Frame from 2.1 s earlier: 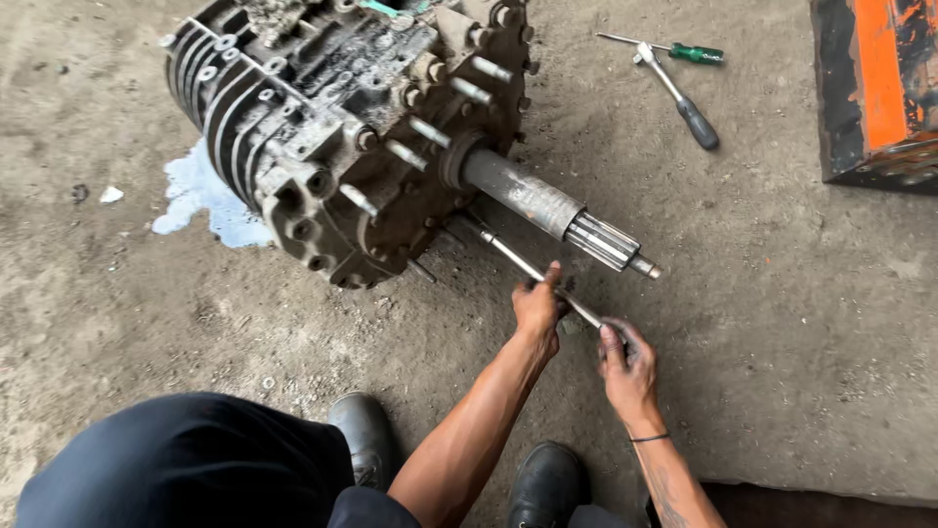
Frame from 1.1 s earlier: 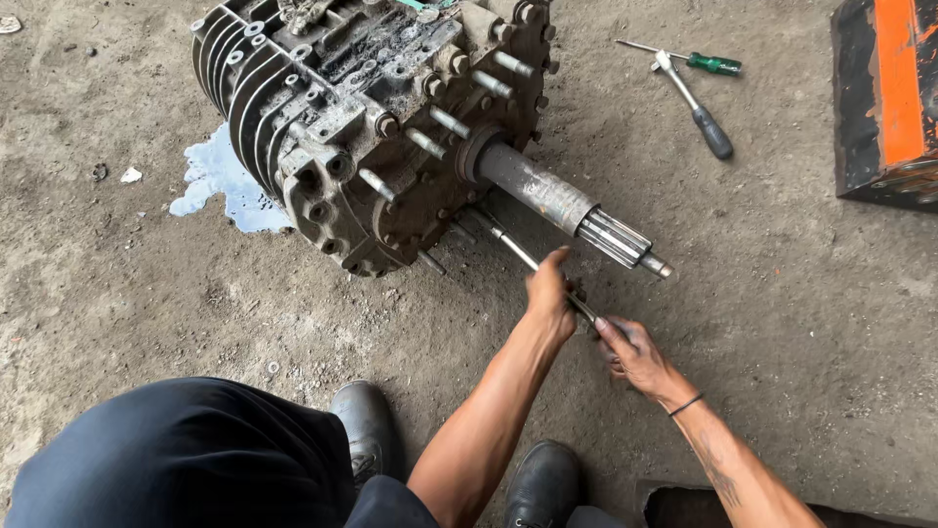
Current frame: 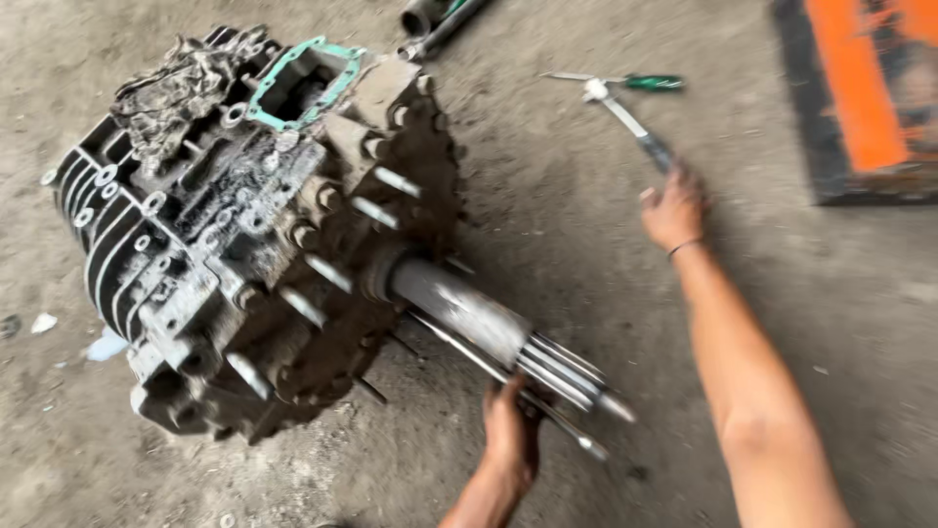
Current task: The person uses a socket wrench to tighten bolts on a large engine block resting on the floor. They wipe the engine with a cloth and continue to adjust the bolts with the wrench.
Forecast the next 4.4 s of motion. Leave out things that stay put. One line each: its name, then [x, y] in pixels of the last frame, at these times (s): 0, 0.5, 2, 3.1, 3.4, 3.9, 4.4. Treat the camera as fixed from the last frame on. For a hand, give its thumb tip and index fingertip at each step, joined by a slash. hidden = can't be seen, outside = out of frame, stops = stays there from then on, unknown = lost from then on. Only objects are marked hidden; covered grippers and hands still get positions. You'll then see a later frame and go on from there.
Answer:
ratchet wrench with black grip: [636, 129] [617, 212] outside outside outside [666, 465] [716, 429]
left hand: [519, 373]/[510, 371] [526, 380]/[522, 375] [601, 438]/[607, 413] [606, 453]/[611, 423] [601, 453]/[598, 423] [578, 450]/[571, 442] [603, 430]/[587, 414]
right hand: [650, 193]/[680, 157] [647, 239]/[641, 259] [645, 466]/[630, 439] [594, 526]/[589, 509] [580, 510]/[586, 499] [669, 406]/[649, 404] outside

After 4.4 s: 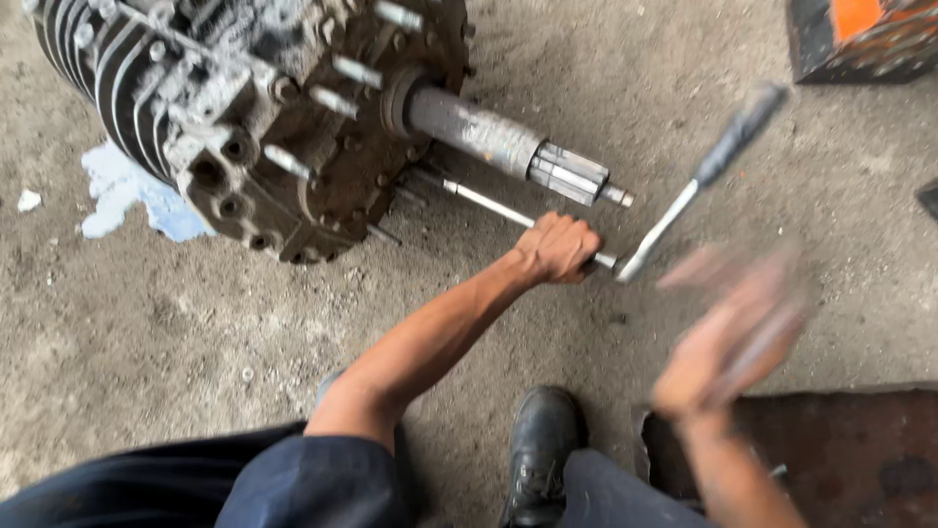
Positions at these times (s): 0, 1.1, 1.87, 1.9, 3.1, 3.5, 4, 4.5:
long steel socket extension bar: [519, 219] [531, 221] [528, 220] [526, 218] [521, 234] stops
ratchet wrench with black grip: [698, 183] [636, 309] [596, 327] [597, 324] hidden hidden hidden hidden
left hand: [595, 263]/[581, 252] [599, 243]/[591, 240] [592, 253]/[592, 237] [593, 249]/[595, 233] [530, 208]/[537, 221] [522, 214]/[532, 238] [511, 213]/[508, 237] [508, 197]/[508, 213]
right hand: [663, 325]/[706, 262] [596, 334]/[591, 329] [647, 285]/[659, 252] [645, 277]/[661, 244] [594, 283]/[604, 266] [583, 279]/[577, 275] [555, 274]/[546, 248] [568, 275]/[557, 240]

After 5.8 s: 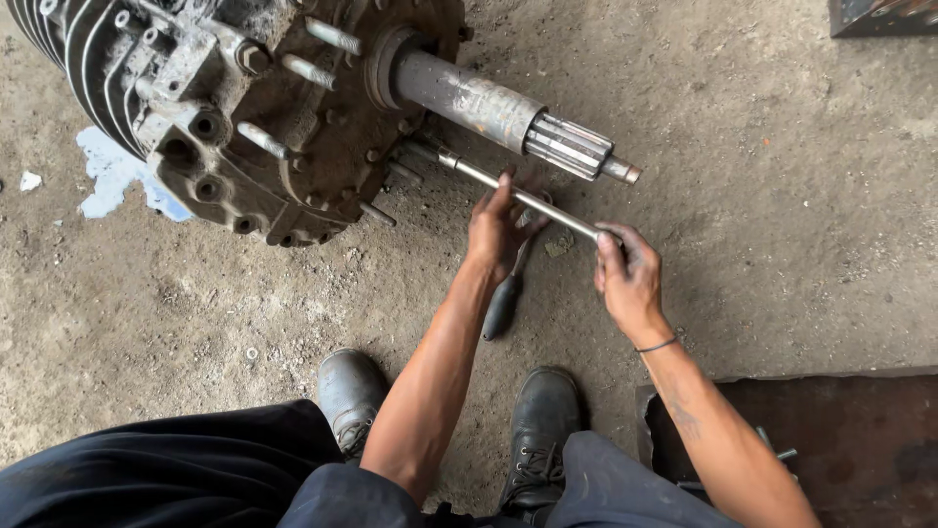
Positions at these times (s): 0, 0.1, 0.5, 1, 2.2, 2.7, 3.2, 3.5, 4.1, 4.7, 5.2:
long steel socket extension bar: [516, 194] [518, 194] [518, 193] [522, 199] [546, 222] [528, 321] [496, 302] [504, 363] [488, 346] [540, 252] [530, 182]
long steel bolt: hidden hidden hidden hidden hidden [484, 201] [451, 210] [425, 158] hidden hidden hidden
left hand: [506, 178]/[516, 171] [516, 181]/[511, 194] [509, 176]/[517, 177] [514, 184]/[499, 191] [455, 159]/[486, 177] [506, 270]/[529, 291] [463, 259]/[484, 276] [496, 308]/[504, 332] [470, 277]/[480, 303] [477, 181]/[498, 203] [475, 144]/[477, 148]
right hand: [603, 236]/[597, 234] [598, 238]/[601, 225] [596, 239]/[595, 233] [590, 252]/[592, 242] [665, 269]/[665, 262] [503, 178]/[469, 201] [442, 189]/[439, 198] [440, 149]/[438, 156] [531, 201]/[541, 200] [626, 336]/[628, 318] [602, 224]/[592, 233]

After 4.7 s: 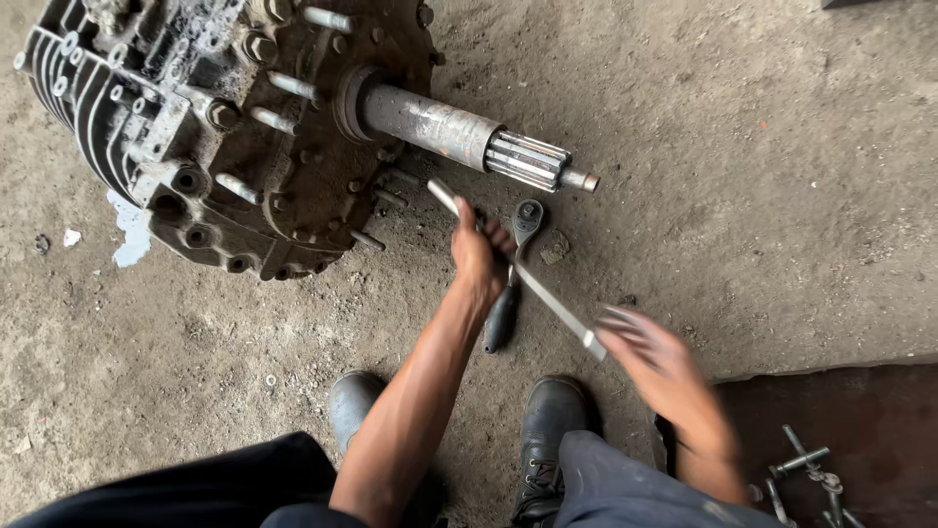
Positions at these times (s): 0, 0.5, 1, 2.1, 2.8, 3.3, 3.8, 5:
long steel socket extension bar: [516, 268] [502, 200] [508, 201] [522, 204] [522, 204] [522, 204] [538, 174] [554, 192]
dirty patterned rag: hidden hidden hidden [34, 59] [152, 20] outside [635, 244] [665, 319]
left hand: [456, 203]/[479, 222] [456, 166]/[460, 169] [453, 166]/[461, 170] [495, 222]/[520, 221] [519, 225]/[530, 217] [534, 210]/[556, 223] [540, 166]/[563, 176] [648, 298]/[670, 304]
right hand: [617, 345]/[623, 326] [581, 234]/[573, 244] [631, 198]/[564, 234] [348, 163]/[312, 25] [192, 15]/outside outside [647, 259]/[645, 231] [697, 356]/[701, 339]

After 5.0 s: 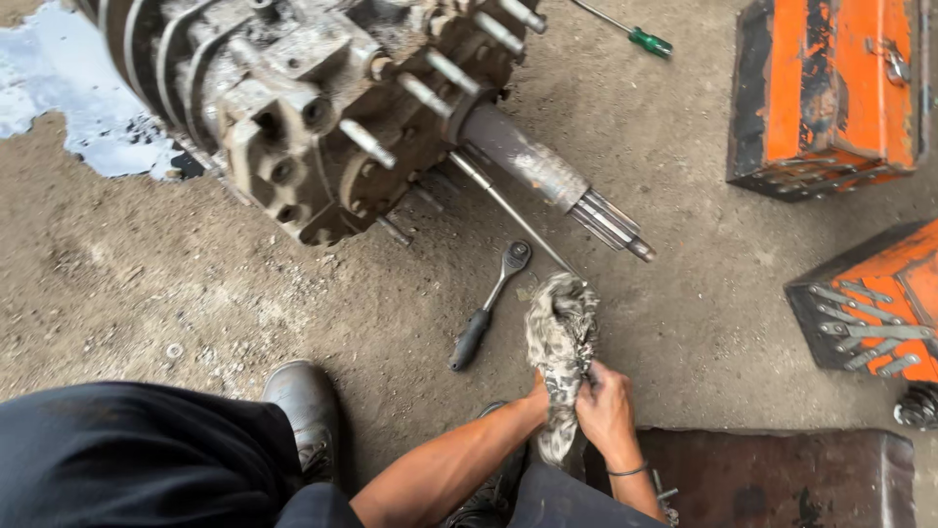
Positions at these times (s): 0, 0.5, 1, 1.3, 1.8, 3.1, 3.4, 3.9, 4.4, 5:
long steel socket extension bar: [513, 214] [513, 214] [513, 214] [513, 214] [501, 231] [496, 225] [502, 237] [508, 238] stops
dirty patterned rag: [561, 352] [606, 342] [269, 0] [283, 18] stops
left hand: [566, 332]/[569, 341] [573, 318]/[586, 324] [506, 285]/[515, 293] [485, 261]/[492, 271] [501, 237]/[489, 240] [515, 212]/[531, 218] [505, 211]/[515, 235] [532, 233]/[526, 238] [534, 233]/[534, 236] [537, 236]/[532, 233]
right hand: [586, 384]/[590, 371] [647, 331]/[655, 315] outside [550, 315]/[534, 292] [572, 271]/[561, 301] [564, 276]/[572, 267] [561, 279]/[553, 294] [575, 289]/[567, 293] [589, 282]/[578, 286] [574, 286]/[568, 283]

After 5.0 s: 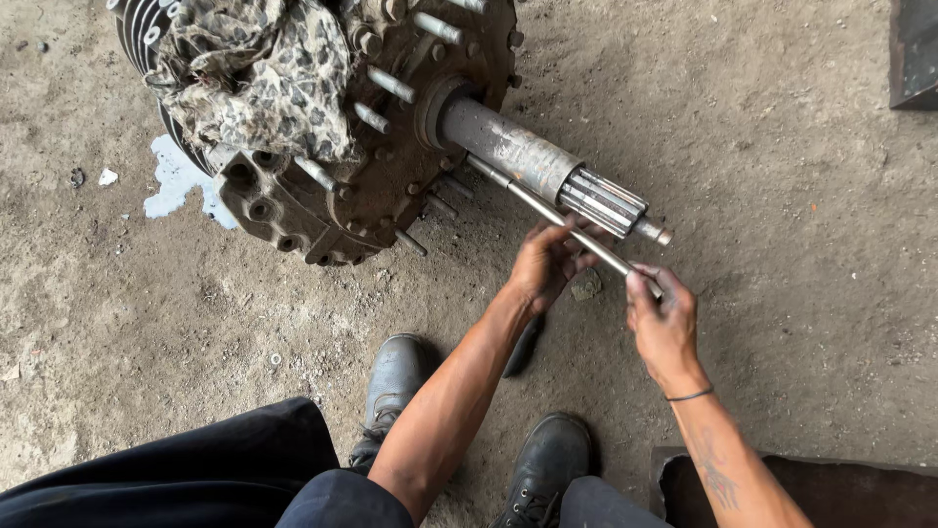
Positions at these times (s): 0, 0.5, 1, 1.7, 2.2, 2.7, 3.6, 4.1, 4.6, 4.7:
long steel socket extension bar: [564, 224] [565, 228] [567, 226] [564, 226] [564, 227] [562, 229] [564, 241] [569, 363] [615, 399] [625, 406]
long steel bolt: hidden hidden hidden hidden hidden hidden hidden [552, 233] [663, 292] [799, 279]
left hand: [574, 223]/[576, 219] [580, 222]/[568, 223] [579, 222]/[570, 223] [576, 223]/[564, 222] [569, 223]/[565, 219] [559, 221]/[559, 217] [495, 192]/[528, 202] [543, 293]/[576, 332] [612, 340]/[630, 392] [624, 348]/[640, 401]
right hand: [634, 278]/[630, 274] [626, 284]/[629, 278] [633, 284]/[636, 281] [626, 289]/[630, 277] [641, 287]/[635, 281] [645, 284]/[635, 277] [670, 305]/[664, 307] [615, 256]/[603, 254] [690, 267]/[688, 253] [794, 305]/[799, 288]

